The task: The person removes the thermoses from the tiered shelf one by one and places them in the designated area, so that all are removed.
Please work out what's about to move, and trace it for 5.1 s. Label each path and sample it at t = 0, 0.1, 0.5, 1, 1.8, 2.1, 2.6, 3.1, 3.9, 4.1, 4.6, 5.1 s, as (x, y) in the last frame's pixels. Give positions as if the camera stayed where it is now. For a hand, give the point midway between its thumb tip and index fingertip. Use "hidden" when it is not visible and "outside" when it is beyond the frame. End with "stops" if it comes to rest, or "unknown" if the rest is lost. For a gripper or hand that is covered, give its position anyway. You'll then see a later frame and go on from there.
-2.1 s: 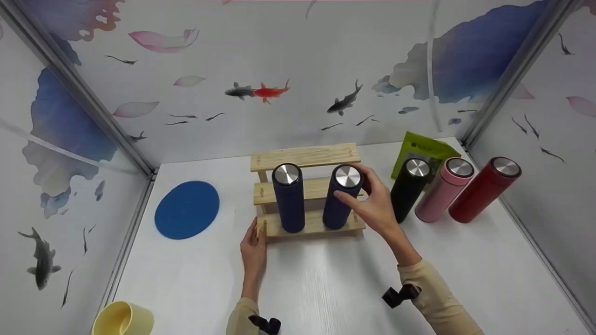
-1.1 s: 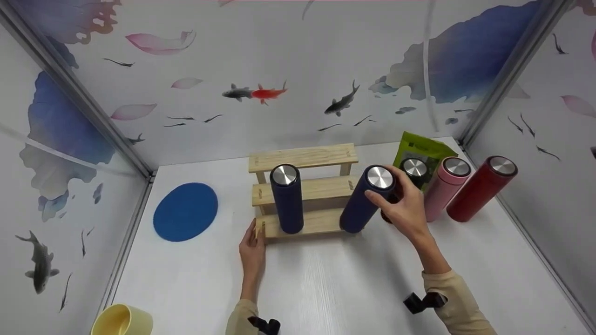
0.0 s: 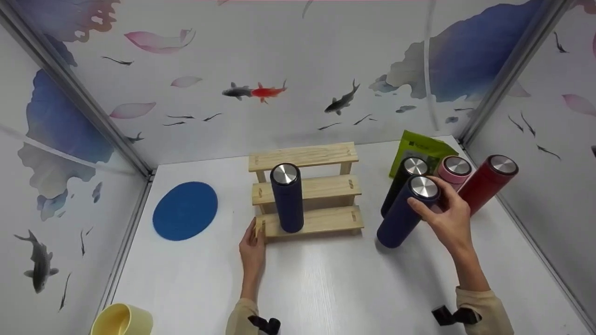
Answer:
navy blue thermos: (407, 212) (410, 213) (422, 214) (436, 215) (461, 218) (472, 218) (490, 216) (499, 218) stops
right hand: (421, 190) (424, 191) (438, 194) (453, 195) (480, 197) (493, 197) (512, 196) (523, 197) (532, 179) (517, 173) (463, 166) (415, 162)

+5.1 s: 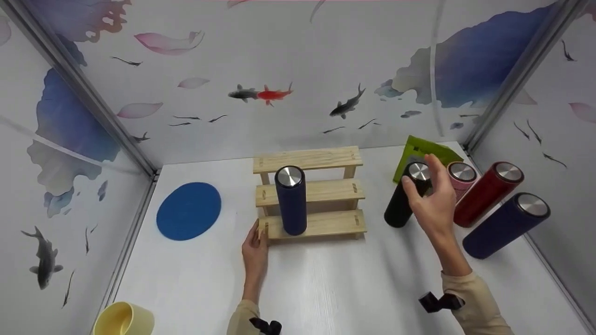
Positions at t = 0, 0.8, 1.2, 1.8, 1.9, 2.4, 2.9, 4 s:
navy blue thermos: (292, 200) (292, 200) (292, 200) (292, 200) (290, 201) (291, 201) (296, 201) (331, 198)
right hand: (419, 168) (369, 163) (342, 170) (306, 179) (301, 180) (293, 182) (300, 185) (342, 179)

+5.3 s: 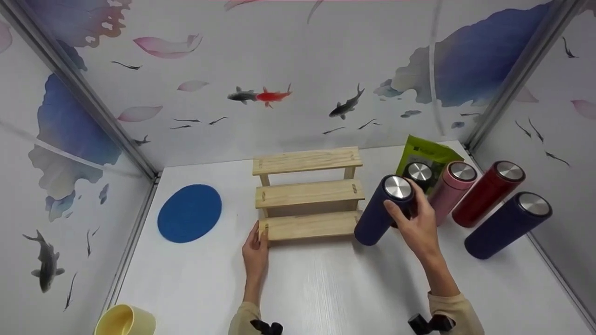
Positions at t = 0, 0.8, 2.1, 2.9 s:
navy blue thermos: (382, 210) (413, 220) (455, 222) (458, 223)
right hand: (397, 191) (432, 199) (472, 200) (479, 202)

